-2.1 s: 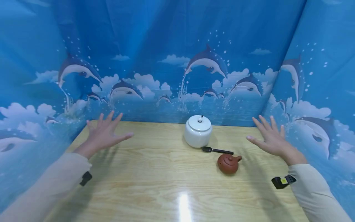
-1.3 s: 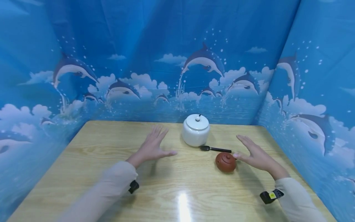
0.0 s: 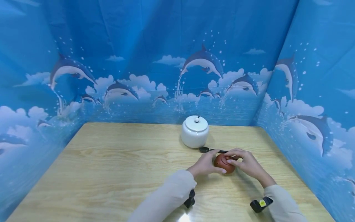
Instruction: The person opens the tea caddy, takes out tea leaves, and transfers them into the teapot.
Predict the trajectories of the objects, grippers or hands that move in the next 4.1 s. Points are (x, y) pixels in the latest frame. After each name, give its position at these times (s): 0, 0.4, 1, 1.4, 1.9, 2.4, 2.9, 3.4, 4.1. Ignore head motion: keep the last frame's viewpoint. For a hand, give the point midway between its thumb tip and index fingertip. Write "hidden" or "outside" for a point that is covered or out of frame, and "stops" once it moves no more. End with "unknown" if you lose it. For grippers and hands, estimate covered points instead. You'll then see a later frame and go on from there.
small brown clay teapot lid: (226, 160) (226, 159) (226, 159) (230, 157) (242, 158) (249, 163) (248, 167) stops
right hand: (226, 158) (225, 159) (226, 159) (229, 156) (240, 156) (248, 162) (247, 165) (247, 165) (247, 158)

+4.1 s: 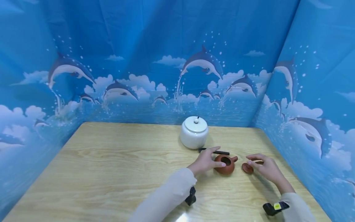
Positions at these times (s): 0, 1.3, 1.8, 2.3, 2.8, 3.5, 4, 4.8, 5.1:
left hand: (223, 155) (189, 128) (190, 128) stops
right hand: (247, 160) (199, 122) (194, 120) stops

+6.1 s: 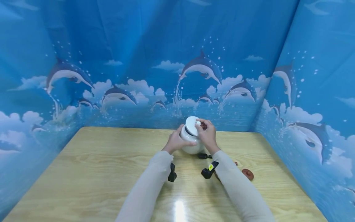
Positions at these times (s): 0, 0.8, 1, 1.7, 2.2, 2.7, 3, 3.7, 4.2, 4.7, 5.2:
white tea caddy lid with tassel: (194, 126) (199, 141) (198, 151) (190, 184) (188, 189) stops
right hand: (196, 122) (200, 136) (198, 147) (188, 181) (184, 188) (185, 188) (186, 184) (204, 156) (217, 147) (220, 151) (220, 159)

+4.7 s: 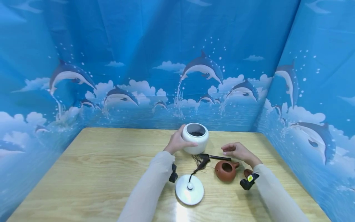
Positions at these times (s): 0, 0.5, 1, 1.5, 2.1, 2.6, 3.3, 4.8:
dark wooden tea scoop: (215, 157) (214, 157) (214, 157) (216, 155) (220, 150) (221, 147) (221, 137) (200, 128)
right hand: (222, 152) (222, 159) (222, 159) (223, 156) (226, 149) (228, 144) (229, 134) (204, 126)

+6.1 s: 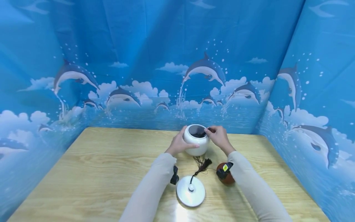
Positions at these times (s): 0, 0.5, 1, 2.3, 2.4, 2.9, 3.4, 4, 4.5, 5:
right hand: (205, 130) (206, 132) (207, 131) (211, 128) (209, 129) (202, 130) (201, 133) (209, 132) (215, 130) (218, 129)

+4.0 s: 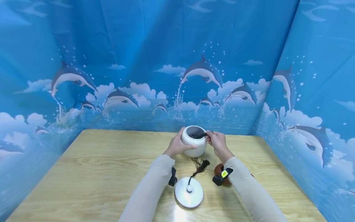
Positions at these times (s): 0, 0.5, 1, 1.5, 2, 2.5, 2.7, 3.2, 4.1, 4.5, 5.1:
dark wooden tea scoop: (204, 135) (206, 133) (208, 132) (214, 132) (224, 138) (234, 150) (238, 154) (242, 164) stops
scoopful of dark tea leaves: hidden (194, 135) (195, 132) (201, 131) (211, 136) (220, 148) (223, 152) (228, 164) (227, 169) (226, 169) hidden
right hand: (206, 132) (212, 131) (216, 130) (223, 130) (235, 135) (246, 146) (249, 150) (254, 160) (248, 161) (245, 159) (248, 158)

